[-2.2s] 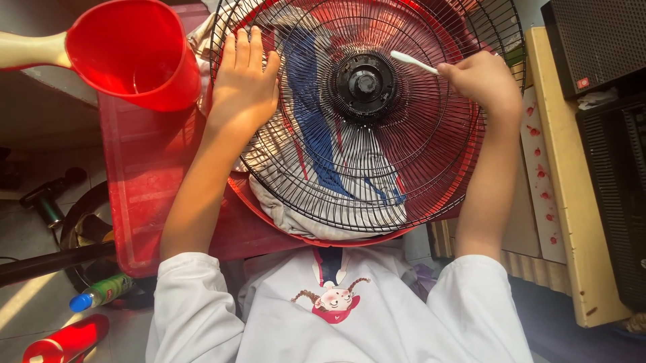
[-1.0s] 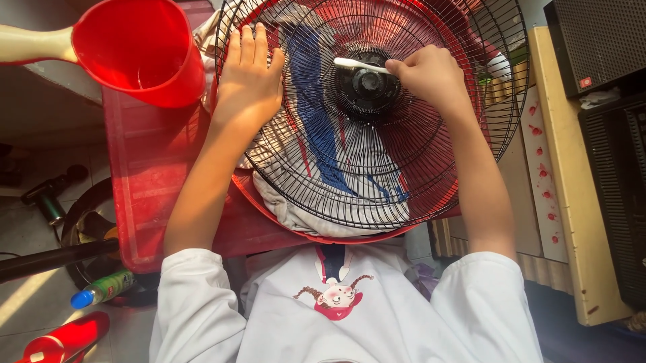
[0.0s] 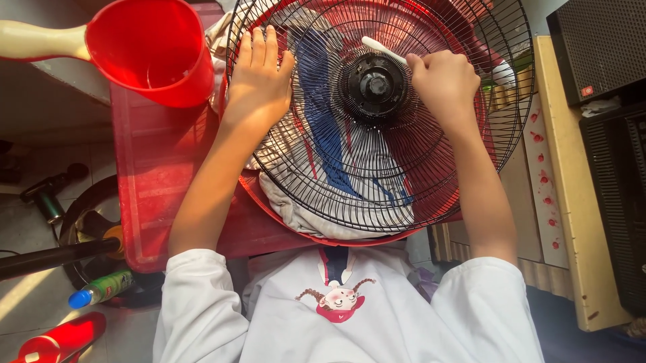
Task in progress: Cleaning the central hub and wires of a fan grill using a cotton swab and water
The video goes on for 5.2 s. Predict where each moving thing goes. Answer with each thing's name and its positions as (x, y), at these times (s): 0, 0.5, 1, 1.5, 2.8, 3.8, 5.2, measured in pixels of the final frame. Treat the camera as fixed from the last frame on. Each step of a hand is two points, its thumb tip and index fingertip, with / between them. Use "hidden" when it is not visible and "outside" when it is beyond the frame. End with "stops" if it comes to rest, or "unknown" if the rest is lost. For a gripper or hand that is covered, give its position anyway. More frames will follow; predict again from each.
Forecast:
white toothbrush: (391, 53) (368, 71) (373, 106) (365, 75) (407, 119) (409, 107) (417, 107)
right hand: (412, 58)/(421, 74) (392, 72)/(405, 92) (396, 102)/(410, 108) (387, 75)/(400, 89) (430, 112)/(445, 121) (435, 103)/(444, 108) (443, 99)/(452, 108)

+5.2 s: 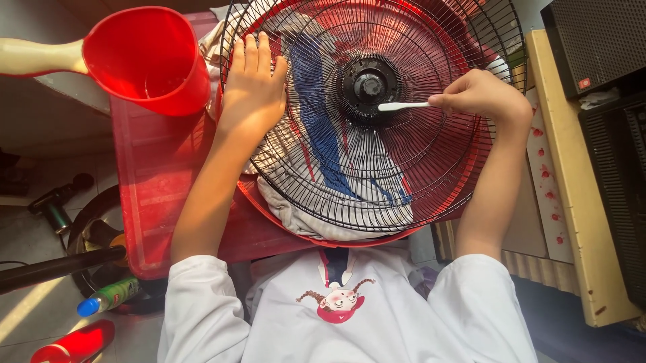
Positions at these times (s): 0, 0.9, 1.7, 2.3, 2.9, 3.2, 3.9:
white toothbrush: (412, 105) (420, 84) (416, 97) (415, 98) (419, 96) (417, 96) (406, 64)
right hand: (437, 96)/(447, 104) (441, 89)/(450, 100) (439, 93)/(449, 104) (434, 95)/(453, 105) (440, 96)/(453, 110) (442, 91)/(454, 102) (428, 68)/(436, 89)

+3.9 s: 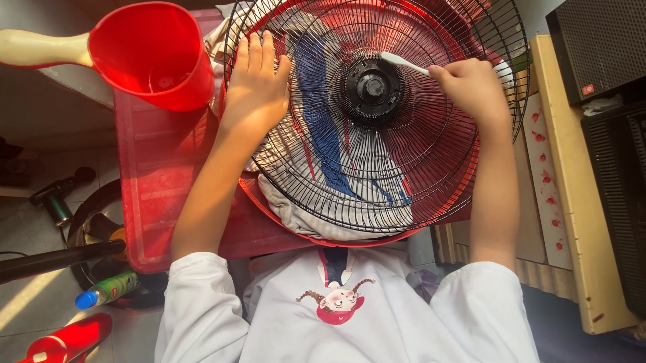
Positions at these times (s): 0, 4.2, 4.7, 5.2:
white toothbrush: (412, 66) hidden (400, 33) (398, 51)
left hand: (284, 80)/(279, 57) (296, 47)/(295, 46) (290, 59)/(288, 33) (282, 72)/(280, 43)

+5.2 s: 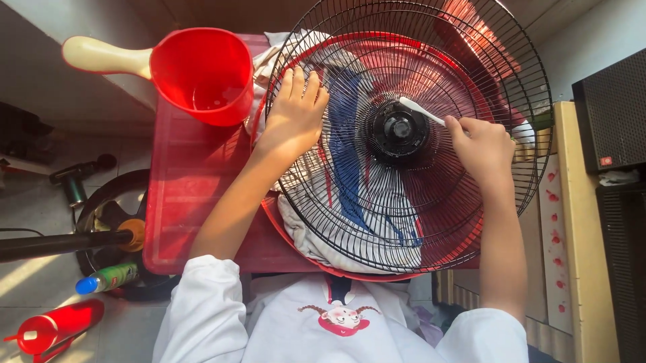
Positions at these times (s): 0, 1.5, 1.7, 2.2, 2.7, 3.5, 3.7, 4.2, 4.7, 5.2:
white toothbrush: (427, 114) (419, 124) (421, 122) (421, 119) (417, 120) (419, 118) (414, 121) (434, 132) (436, 149) (442, 136)
right hand: (449, 119)/(457, 137) (439, 131)/(445, 148) (442, 129)/(447, 150) (443, 127)/(445, 147) (439, 128)/(445, 144) (440, 125)/(448, 135) (437, 128)/(444, 137) (454, 139)/(460, 156) (458, 152)/(462, 165) (461, 142)/(464, 151)

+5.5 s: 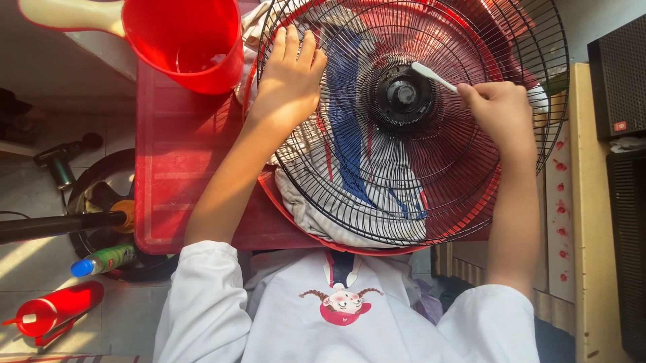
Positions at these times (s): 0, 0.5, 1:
white toothbrush: (439, 79) (419, 83) (407, 87)
right hand: (462, 90)/(465, 103) (446, 90)/(450, 108) (435, 85)/(446, 93)

